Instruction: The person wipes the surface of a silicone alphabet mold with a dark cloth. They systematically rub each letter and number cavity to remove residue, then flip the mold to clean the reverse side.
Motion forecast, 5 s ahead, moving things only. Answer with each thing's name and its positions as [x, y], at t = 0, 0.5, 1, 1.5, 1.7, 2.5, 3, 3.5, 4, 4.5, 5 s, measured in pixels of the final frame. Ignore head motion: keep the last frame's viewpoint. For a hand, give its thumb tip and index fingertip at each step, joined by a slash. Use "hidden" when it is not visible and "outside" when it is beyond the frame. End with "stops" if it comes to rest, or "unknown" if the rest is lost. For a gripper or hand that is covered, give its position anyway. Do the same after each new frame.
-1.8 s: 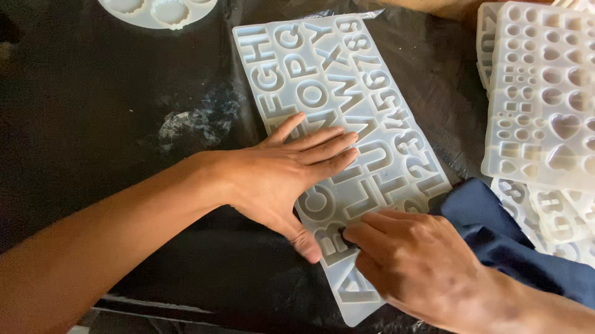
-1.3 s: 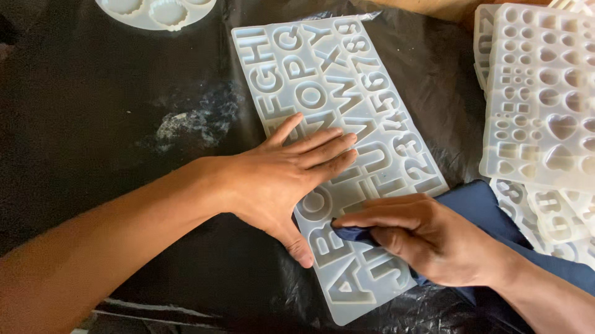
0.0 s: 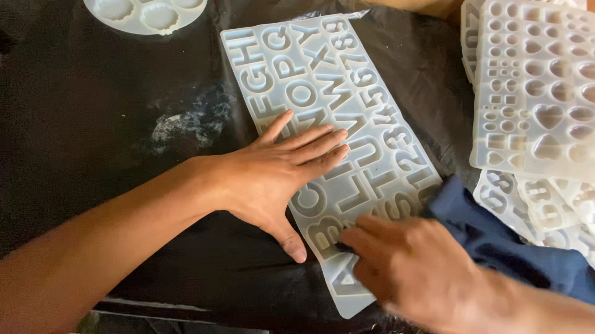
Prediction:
dark navy cloth: [479, 237] [457, 231] [474, 224] [499, 267] [498, 278] [493, 272] [481, 206] [467, 210] [471, 210] [484, 270] [473, 204]
left hand: [302, 266]/[349, 147] [299, 267]/[350, 149] [288, 272]/[350, 148] [344, 258]/[351, 153] [342, 261]/[369, 152] [340, 262]/[366, 156] [341, 261]/[364, 156] [343, 264]/[366, 156] [342, 261]/[366, 156] [340, 263]/[367, 158] [334, 271]/[370, 159]
right hand: [360, 258]/[350, 249] [343, 252]/[309, 229] [347, 286]/[320, 263] [421, 222]/[388, 213] [401, 231]/[368, 220] [395, 236]/[363, 238] [367, 222]/[353, 214] [380, 259]/[346, 228] [396, 273]/[357, 237] [409, 229]/[381, 230] [389, 264]/[352, 226]

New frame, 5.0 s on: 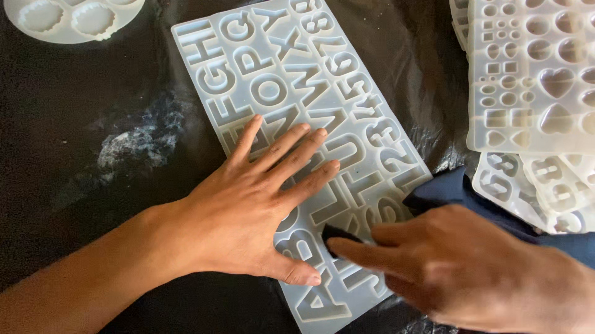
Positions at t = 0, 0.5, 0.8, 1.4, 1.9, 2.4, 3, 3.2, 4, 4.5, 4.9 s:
dark navy cloth: [465, 204] [459, 195] [450, 191] [452, 189] [482, 206] [486, 287] [487, 217] [492, 216] [468, 190] [467, 267] [478, 280]
right hand: [374, 278]/[329, 240] [400, 279]/[357, 261] [402, 282]/[355, 265] [387, 278]/[344, 272] [377, 259]/[398, 264] [385, 215]/[360, 220] [355, 230]/[360, 187] [352, 224]/[355, 215] [380, 252]/[354, 224] [365, 198]/[395, 210] [355, 214]/[349, 200]

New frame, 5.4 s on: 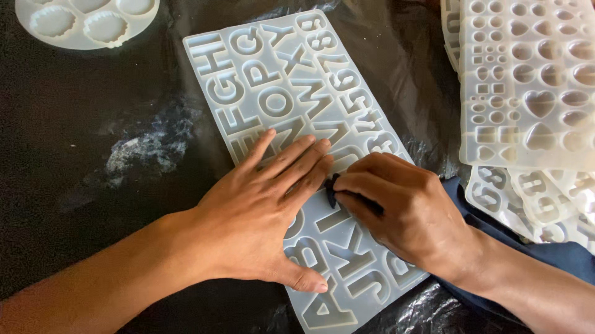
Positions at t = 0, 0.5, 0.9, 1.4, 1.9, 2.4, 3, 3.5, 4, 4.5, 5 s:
dark navy cloth: [483, 230] [468, 222] [461, 274] [457, 268] [462, 289] [460, 283] [459, 286] [453, 279] [440, 216] [443, 217] [438, 210]
left hand: [326, 292]/[329, 158] [323, 270]/[323, 141] [319, 268]/[322, 145] [320, 269]/[323, 144] [321, 274]/[325, 144] [332, 260]/[327, 141] [328, 259]/[325, 142] [329, 262]/[322, 144] [329, 264]/[320, 142] [330, 262]/[321, 142] [328, 259]/[322, 143]
right hand: [336, 197]/[337, 188] [357, 218]/[336, 190] [353, 209]/[335, 201] [363, 218]/[341, 219] [354, 250]/[316, 232] [360, 244]/[325, 232] [350, 239]/[343, 226] [350, 233]/[329, 224] [333, 265]/[324, 223] [326, 231]/[329, 214] [322, 252]/[312, 238]

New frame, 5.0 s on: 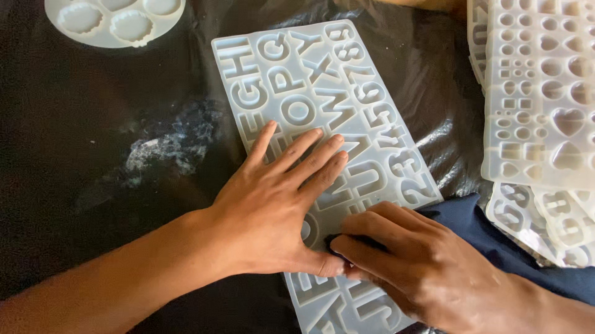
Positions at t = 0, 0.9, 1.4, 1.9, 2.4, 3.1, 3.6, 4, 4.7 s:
dark navy cloth: [470, 232] [476, 236] [475, 233] [467, 238] [464, 236] [478, 234] [495, 243] [495, 253] [497, 245]
left hand: [344, 271]/[344, 152] [343, 283]/[344, 153] [343, 280]/[343, 151] [343, 284]/[341, 152] [344, 285]/[342, 153] [344, 281]/[342, 152] [342, 278]/[342, 154] [344, 282]/[341, 158] [346, 282]/[344, 156]
right hand: [343, 266]/[333, 251] [343, 267]/[334, 251] [357, 256]/[348, 247] [338, 256]/[339, 245] [331, 255]/[334, 248] [368, 260]/[352, 254] [375, 242]/[376, 253] [365, 230]/[352, 218] [367, 268]/[337, 245]

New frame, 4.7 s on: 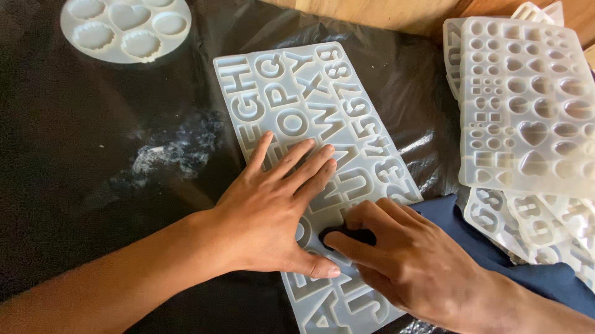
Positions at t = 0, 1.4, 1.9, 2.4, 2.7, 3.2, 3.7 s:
dark navy cloth: [465, 237] [456, 239] [456, 233] [454, 290] [453, 292] [477, 244] [464, 302]
left hand: [336, 277]/[333, 161] [338, 277]/[334, 162] [334, 279]/[334, 161] [336, 280]/[334, 163] [331, 227]/[334, 156] [282, 135]/[285, 100] [283, 136]/[288, 100]
right hand: [354, 262]/[327, 241] [344, 265]/[320, 243] [356, 254]/[331, 256] [391, 213]/[374, 211] [357, 219]/[347, 208] [354, 234]/[343, 221] [364, 239]/[352, 243]

